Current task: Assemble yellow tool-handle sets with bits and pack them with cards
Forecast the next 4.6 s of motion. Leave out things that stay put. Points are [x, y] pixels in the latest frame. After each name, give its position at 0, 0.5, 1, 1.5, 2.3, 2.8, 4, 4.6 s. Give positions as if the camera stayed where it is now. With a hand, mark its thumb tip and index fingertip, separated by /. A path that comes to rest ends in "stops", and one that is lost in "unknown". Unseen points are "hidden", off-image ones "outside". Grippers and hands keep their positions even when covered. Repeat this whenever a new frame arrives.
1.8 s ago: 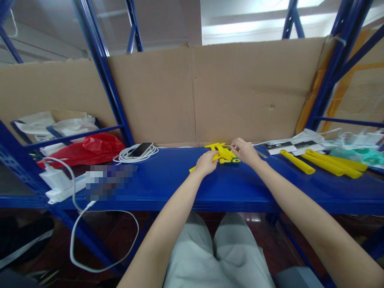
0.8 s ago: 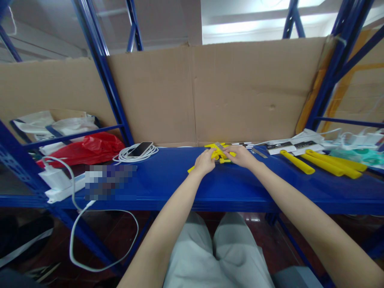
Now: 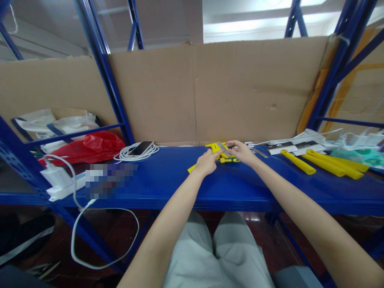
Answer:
metal scraper blade: [224, 149] [225, 150] [225, 151] [233, 157] [228, 154] stops
left hand: [213, 160]/[222, 151] [213, 161]/[224, 153] [218, 159]/[225, 154] [222, 161]/[231, 157] [219, 160]/[227, 155] [217, 159]/[224, 153] stops
right hand: [226, 150]/[225, 145] [224, 156]/[226, 157] [224, 158]/[227, 159] [227, 150]/[229, 153] [246, 146]/[243, 148] [238, 155]/[236, 157] [248, 151]/[248, 151] [241, 151]/[237, 149]

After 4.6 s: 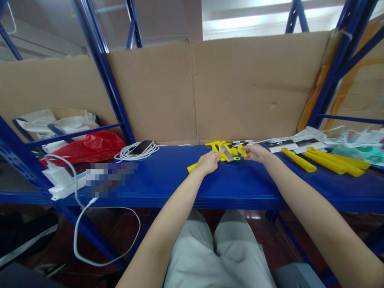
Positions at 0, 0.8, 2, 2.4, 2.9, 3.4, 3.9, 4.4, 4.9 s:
yellow blade clamp plate: [242, 150] [226, 152] [226, 155] [226, 154] [227, 157] [228, 159] [231, 162] stops
left hand: [218, 159]/[223, 150] [219, 160]/[221, 147] [219, 160]/[223, 153] [218, 159]/[223, 151] [219, 162]/[226, 155] [221, 163]/[226, 157] stops
right hand: [241, 149]/[237, 148] [226, 151]/[228, 153] [224, 152]/[230, 150] [256, 149]/[251, 144] [252, 154]/[248, 152] [248, 155]/[248, 156] [229, 152]/[229, 155] stops

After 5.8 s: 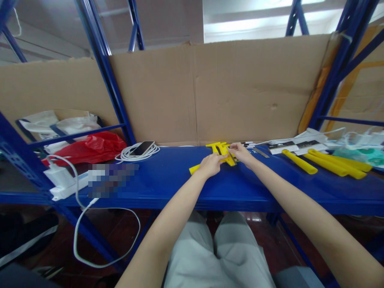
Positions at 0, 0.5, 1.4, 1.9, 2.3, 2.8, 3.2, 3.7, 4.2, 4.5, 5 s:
yellow scraper handle: [209, 162] [208, 163] [212, 153] [204, 158] [208, 161] [210, 163] stops
left hand: [221, 162]/[228, 156] [220, 161]/[223, 151] [216, 152]/[219, 143] [208, 149]/[208, 147] [213, 151]/[212, 149] [218, 154]/[217, 151] [220, 158]/[221, 155] [220, 158]/[221, 155] [220, 158]/[221, 155] [220, 158]/[221, 155] [218, 157]/[219, 153]
right hand: [228, 149]/[228, 147] [225, 155]/[224, 151] [254, 150]/[251, 150] [257, 155]/[254, 151] [254, 153]/[250, 152] [250, 153]/[250, 154] [251, 153]/[250, 154] [251, 153]/[250, 153] [250, 152]/[249, 154] [246, 149]/[245, 151] [224, 147]/[224, 150]

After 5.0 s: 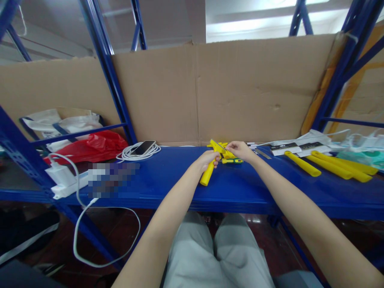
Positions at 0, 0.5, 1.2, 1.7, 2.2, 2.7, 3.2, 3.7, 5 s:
green and yellow screwdriver: [232, 161] [232, 161] [232, 161] [232, 161] [232, 161] [231, 161] [230, 152] [240, 139] [236, 139]
left hand: [219, 157]/[221, 154] [221, 157]/[222, 154] [222, 158]/[222, 155] [221, 156]/[220, 154] [219, 156]/[218, 153] [216, 151]/[213, 151] stops
right hand: [225, 148]/[225, 150] [223, 150]/[225, 152] [224, 152]/[227, 153] [224, 149]/[228, 148] [223, 148]/[228, 146] [237, 163]/[238, 160] [232, 152]/[233, 151] [241, 130]/[244, 135] [239, 130]/[242, 134]

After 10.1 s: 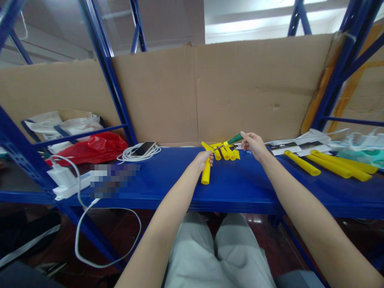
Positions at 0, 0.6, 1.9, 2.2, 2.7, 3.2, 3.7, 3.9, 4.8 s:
right hand: [239, 130]/[243, 137] [236, 133]/[239, 136] [238, 133]/[244, 141] [239, 135]/[242, 144] [239, 136]/[242, 145] [240, 137]/[244, 145] [239, 138]/[243, 146] [238, 138]/[243, 147] [235, 137]/[242, 148]

